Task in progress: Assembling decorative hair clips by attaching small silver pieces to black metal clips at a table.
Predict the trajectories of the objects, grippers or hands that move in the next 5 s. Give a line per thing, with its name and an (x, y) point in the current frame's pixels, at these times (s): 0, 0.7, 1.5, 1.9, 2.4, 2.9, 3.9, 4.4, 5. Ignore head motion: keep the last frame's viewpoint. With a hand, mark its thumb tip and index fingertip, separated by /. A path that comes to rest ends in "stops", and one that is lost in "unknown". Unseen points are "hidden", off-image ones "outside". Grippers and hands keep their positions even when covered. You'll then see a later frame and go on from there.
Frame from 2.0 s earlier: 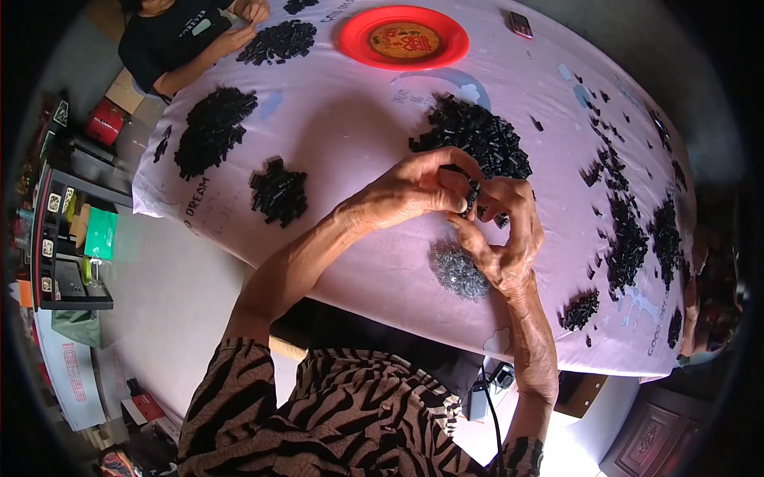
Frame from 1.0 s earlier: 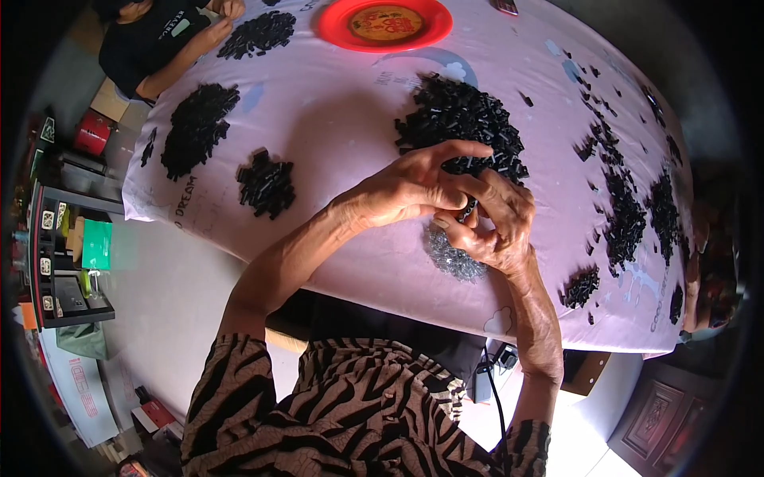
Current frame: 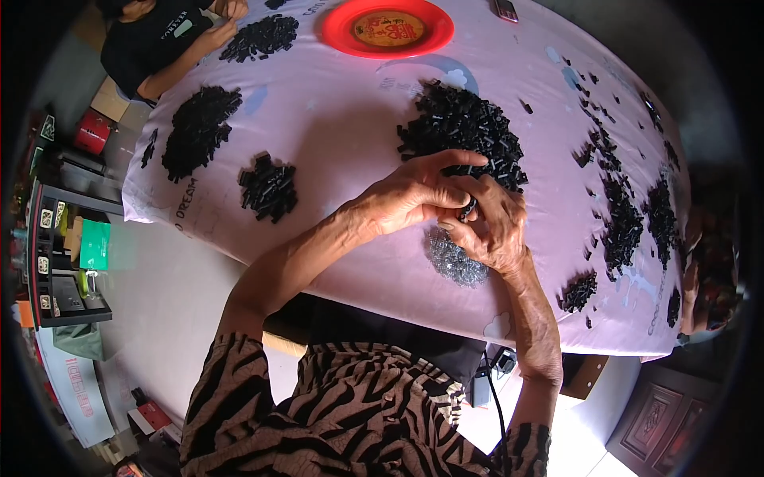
black metal hair clip: (468, 210) (471, 207) (466, 209) (467, 207) (472, 208) (474, 210) (465, 209) (459, 175) (239, 178)
left hand: (461, 204)/(483, 163) (464, 201)/(486, 165) (461, 205)/(484, 167) (464, 199)/(481, 170) (455, 164)/(478, 166) (460, 169)/(482, 173) (457, 206)/(482, 174) (453, 171)/(464, 165) (242, 182)/(237, 175)
right hand: (437, 218)/(457, 185) (441, 216)/(460, 189) (439, 218)/(457, 187) (439, 216)/(460, 189) (446, 211)/(465, 193) (449, 210)/(464, 196) (432, 222)/(456, 183) (471, 206)/(477, 168) (485, 179)/(489, 159)

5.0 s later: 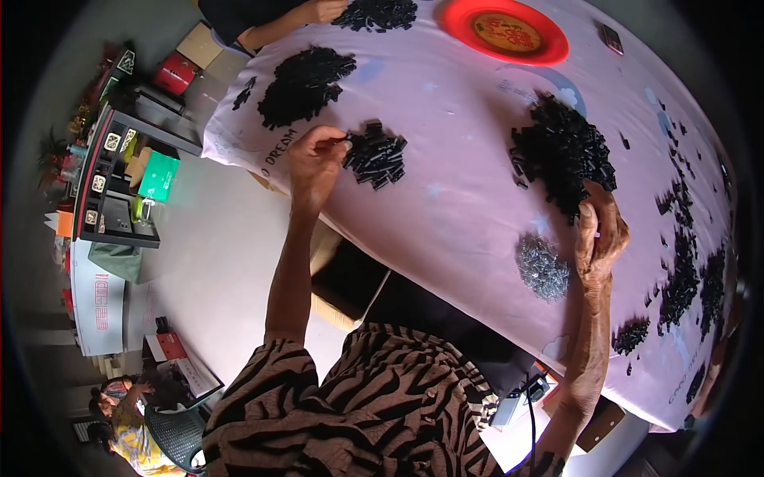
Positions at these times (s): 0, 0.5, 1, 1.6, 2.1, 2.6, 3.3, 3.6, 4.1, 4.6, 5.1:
black metal hair clip: hidden hidden hidden hidden (554, 181) (569, 180) (555, 148) (555, 153) (558, 154) stops
small silver spring: hidden hidden hidden hidden hidden hidden (573, 219) (558, 245) (566, 228) hidden hidden
left hand: (345, 144)/(342, 136) (456, 163)/(463, 154) (522, 169)/(526, 167) (539, 180)/(541, 173) (546, 184)/(558, 175) (562, 189)/(570, 178) (552, 150)/(554, 143) (551, 156)/(551, 149) (552, 156)/(555, 149) (555, 158)/(558, 153) (554, 161)/(556, 156)
right hand: (584, 200)/(590, 182) (606, 186)/(605, 177) (617, 183)/(615, 178) (564, 244)/(556, 238) (558, 241)/(557, 238) (578, 225)/(575, 216) (585, 213)/(581, 209) (568, 251)/(564, 244) (577, 237)/(570, 224) (565, 237)/(563, 228) (563, 235)/(563, 227)

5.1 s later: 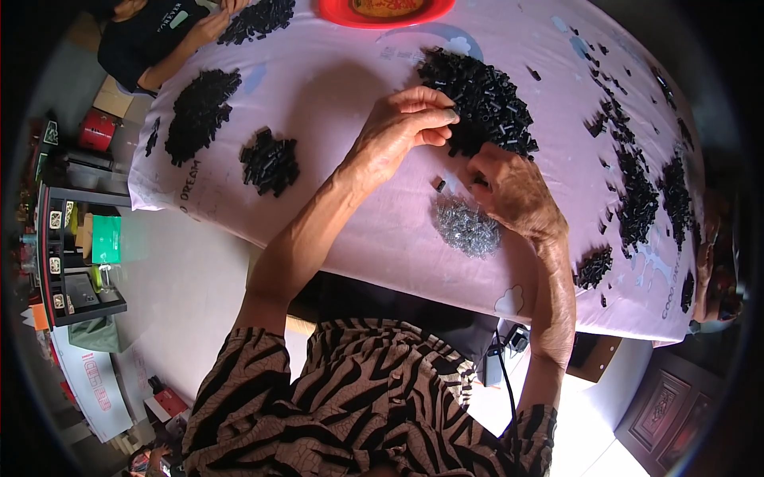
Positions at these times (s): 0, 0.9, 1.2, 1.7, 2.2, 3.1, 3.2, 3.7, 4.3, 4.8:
black metal hair clip: (454, 111) (456, 119) (457, 118) (467, 128) (467, 132) (464, 113) (457, 108) (452, 110) (452, 117) (466, 117)
small black clip piece: (438, 184) (438, 184) (438, 184) (438, 184) (438, 184) (438, 184) (438, 184) (433, 186) (463, 157) (494, 126)
left hand: (447, 113)/(450, 108) (453, 126)/(456, 116) (452, 122)/(452, 114) (461, 138)/(465, 122) (463, 140)/(468, 125) (452, 114)/(463, 107) (445, 113)/(456, 103) (438, 114)/(449, 102) (442, 122)/(449, 110) (463, 127)/(465, 113)
right hand: (483, 186)/(481, 178) (468, 186)/(473, 177) (476, 167)/(473, 155) (494, 132)/(492, 126) (486, 140)/(485, 133) (490, 142)/(489, 139) (480, 153)/(478, 145) (450, 192)/(436, 183) (460, 179)/(457, 164) (497, 134)/(498, 127)

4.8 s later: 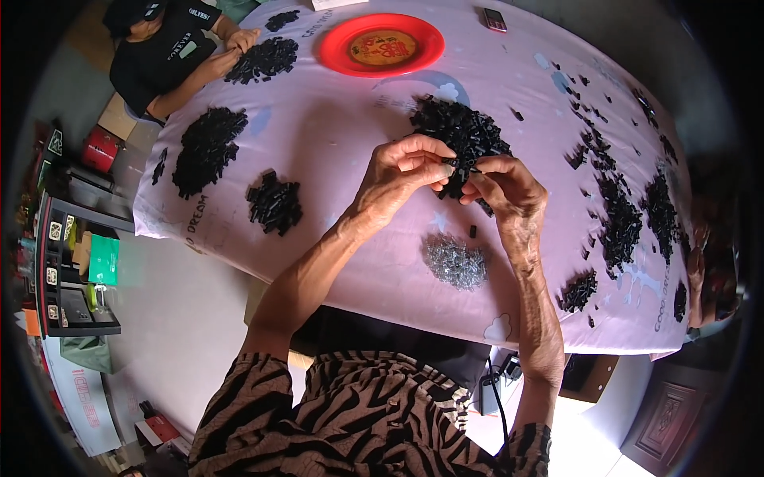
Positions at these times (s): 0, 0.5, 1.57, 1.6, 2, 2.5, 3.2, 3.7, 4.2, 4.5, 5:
black metal hair clip: (450, 162) (453, 172) (452, 170) (452, 170) (453, 170) (456, 175) (457, 179) (455, 182) (454, 185) (454, 187) (452, 208)
small black clip piece: (474, 171) (467, 175) (467, 174) (467, 174) (465, 174) (465, 175) (465, 180) (461, 183) hidden hidden hidden
left hand: (447, 171)/(449, 159) (448, 181)/(453, 166) (447, 179)/(450, 165) (447, 179)/(450, 165) (446, 177)/(451, 166) (448, 185)/(453, 170) (450, 189)/(456, 174) (448, 189)/(456, 174) (443, 188)/(457, 171) (444, 195)/(460, 175) (444, 212)/(466, 165)
right hand: (478, 176)/(479, 169) (473, 187)/(478, 177) (475, 180)/(475, 173) (474, 181)/(474, 172) (473, 181)/(473, 174) (473, 182)/(473, 180) (475, 187)/(475, 183) (470, 192)/(468, 188) (453, 203)/(466, 199) (445, 208)/(467, 192) (426, 228)/(439, 186)

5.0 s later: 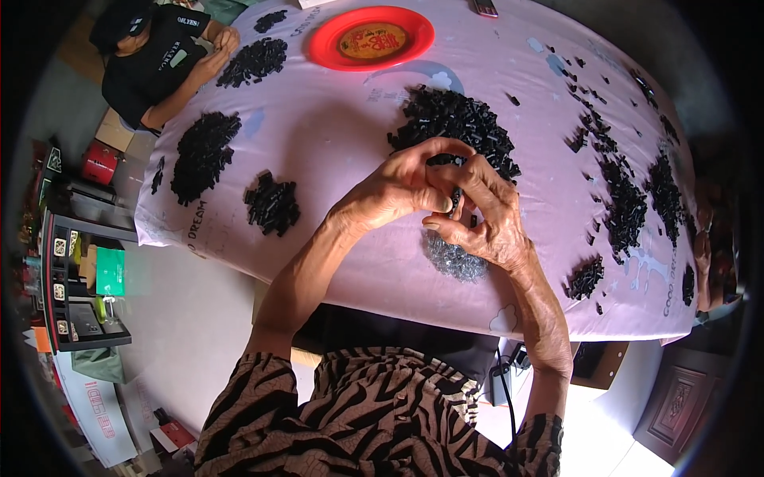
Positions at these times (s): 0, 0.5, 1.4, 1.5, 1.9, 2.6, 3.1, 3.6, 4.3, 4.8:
black metal hair clip: (455, 199) (456, 210) (458, 211) (458, 213) (457, 220) (469, 215) (468, 214) (467, 217) (466, 215) (468, 181)
left hand: (446, 204)/(468, 154) (448, 212)/(472, 158) (454, 204)/(478, 171) (453, 206)/(478, 171) (449, 214)/(481, 174) (452, 186)/(479, 168) (452, 181)/(479, 171) (449, 179)/(478, 171) (453, 187)/(479, 175) (460, 189)/(460, 148)
right hand: (430, 220)/(440, 177) (435, 222)/(439, 179) (439, 217)/(447, 184) (438, 218)/(449, 184) (435, 220)/(450, 189) (445, 213)/(460, 189) (446, 211)/(462, 193) (446, 212)/(462, 197) (444, 212)/(461, 191) (452, 190)/(469, 159)

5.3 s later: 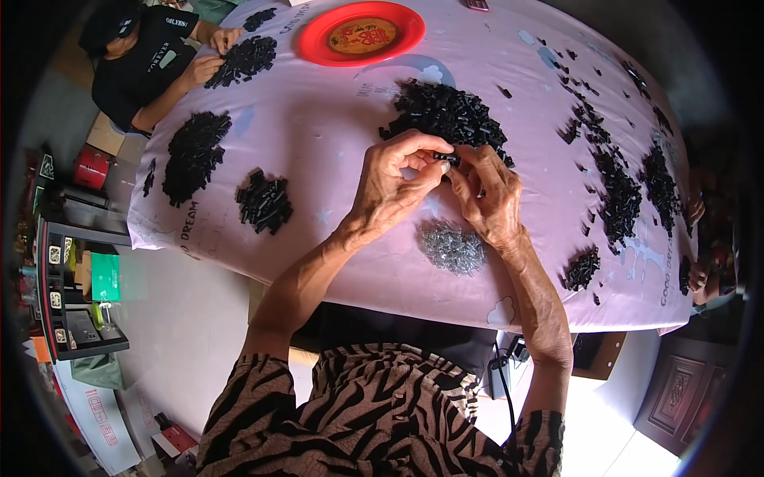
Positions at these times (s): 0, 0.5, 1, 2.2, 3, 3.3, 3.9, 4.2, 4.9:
black metal hair clip: (445, 157) (442, 152) (276, 172) hidden hidden hidden hidden hidden hidden
small black clip piece: hidden hidden (467, 215) (467, 215) (467, 215) (467, 215) (467, 215) (483, 208) (462, 202)
left hand: (438, 170)/(448, 151) (439, 161)/(441, 146) (276, 184)/(275, 170) (223, 222)/(220, 214) (430, 179)/(424, 170) (428, 177)/(427, 169) (453, 195)/(477, 185) (471, 215)/(483, 212) (459, 210)/(465, 201)
right hand: (450, 175)/(458, 152) (455, 173)/(459, 156) (470, 158)/(464, 149) (502, 135)/(498, 129) (527, 130)/(518, 129) (530, 133)/(522, 132) (529, 135)/(518, 130) stops

